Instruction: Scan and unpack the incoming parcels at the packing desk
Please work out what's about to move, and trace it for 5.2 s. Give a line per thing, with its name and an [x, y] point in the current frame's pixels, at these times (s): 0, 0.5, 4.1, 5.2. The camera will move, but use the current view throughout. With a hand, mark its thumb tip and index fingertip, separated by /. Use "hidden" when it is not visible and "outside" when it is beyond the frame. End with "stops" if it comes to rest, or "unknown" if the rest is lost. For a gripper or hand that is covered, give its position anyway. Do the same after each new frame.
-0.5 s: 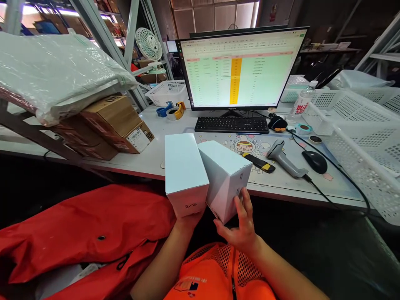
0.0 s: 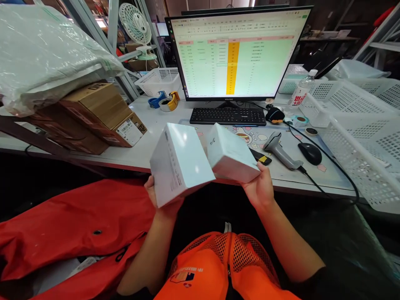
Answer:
white product box: [179, 163] [164, 165] hidden hidden
white product box: [231, 155] [219, 146] hidden hidden
left hand: [148, 175]/[159, 165] [136, 179]/[146, 163] [173, 134]/[171, 136] [200, 122]/[198, 124]
right hand: [257, 161]/[248, 153] [234, 156]/[232, 145] [303, 149]/[304, 142] [303, 150]/[304, 143]

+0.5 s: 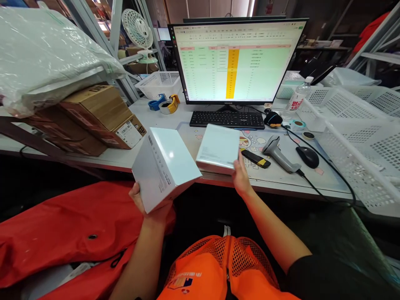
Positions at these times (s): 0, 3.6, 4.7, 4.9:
left hand: [136, 181]/[146, 165] [173, 137]/[171, 139] [200, 125]/[198, 128] [200, 125]/[198, 128]
right hand: [234, 159]/[232, 149] [301, 153]/[301, 146] stops

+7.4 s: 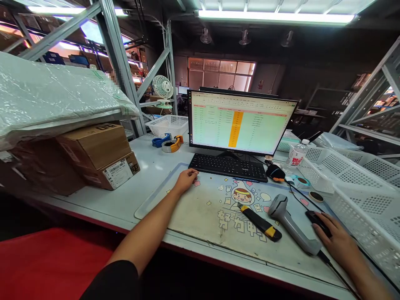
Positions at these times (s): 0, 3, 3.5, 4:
right hand: [314, 225]/[314, 212] [314, 219]/[316, 212] [317, 222]/[319, 211] [316, 222]/[323, 210]

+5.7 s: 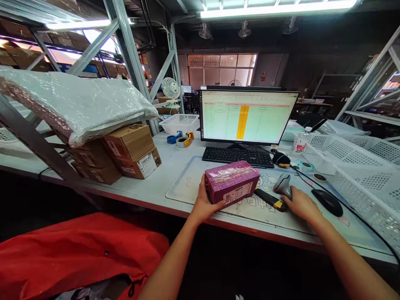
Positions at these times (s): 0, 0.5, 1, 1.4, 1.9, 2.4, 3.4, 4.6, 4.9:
purple cardboard parcel: [232, 183] [230, 182] [230, 183] [230, 181] [229, 186] [230, 187] [219, 178] [236, 191] [235, 198]
black and yellow utility knife: [270, 199] [270, 199] [270, 199] [260, 194] [276, 189] [277, 191] [279, 199] [256, 177] [237, 184]
left hand: [224, 201]/[202, 173] [223, 200]/[202, 173] [223, 201]/[202, 173] [224, 199]/[201, 171] [216, 201]/[205, 171] [218, 202]/[206, 171] [219, 190]/[220, 161] [225, 207]/[212, 164] [226, 213]/[214, 171]
right hand: [282, 192]/[288, 187] [249, 168]/[253, 165] [246, 167]/[250, 165] [257, 196]/[253, 186] [260, 174]/[257, 176] [258, 175]/[262, 181] [268, 180]/[269, 183] [258, 181]/[246, 173] [242, 182]/[230, 174]

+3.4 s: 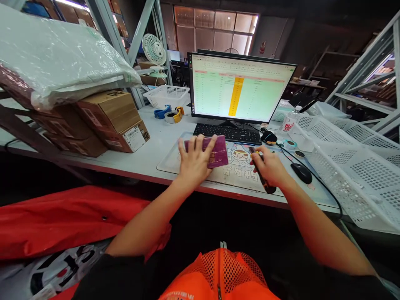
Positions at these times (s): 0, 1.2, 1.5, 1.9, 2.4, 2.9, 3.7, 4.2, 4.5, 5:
purple cardboard parcel: [209, 152] [224, 162] [224, 169] [219, 168] [202, 160] [201, 160] [201, 162] [203, 158] [203, 164] [204, 160]
black and yellow utility knife: [262, 171] [244, 150] [226, 156] hidden hidden hidden [251, 173] stops
left hand: [209, 163]/[210, 135] [214, 176]/[203, 137] [215, 181]/[204, 144] [209, 181]/[198, 147] [188, 170]/[180, 144] [210, 162]/[204, 154] [208, 160]/[205, 157] [209, 160]/[205, 157] [206, 162]/[204, 150] [204, 159]/[201, 155]
right hand: [255, 155]/[255, 158] [245, 154]/[235, 147] [230, 154]/[220, 147] [238, 164]/[228, 158] [264, 172]/[257, 167] [238, 166]/[237, 160] [202, 146]/[206, 145] [202, 129]/[208, 134] [201, 133]/[207, 141] [201, 133]/[207, 142]

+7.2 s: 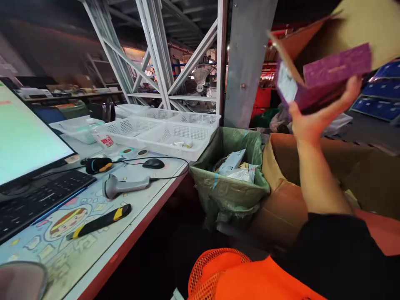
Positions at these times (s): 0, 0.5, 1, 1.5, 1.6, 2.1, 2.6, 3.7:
clear oval zip pouch: hidden hidden outside outside outside [113, 282] outside outside
right hand: [292, 106]/[351, 75] [238, 149]/[238, 149] [109, 218]/[107, 212] [31, 270]/[26, 240] [32, 288]/[15, 252] [133, 291]/outside outside outside

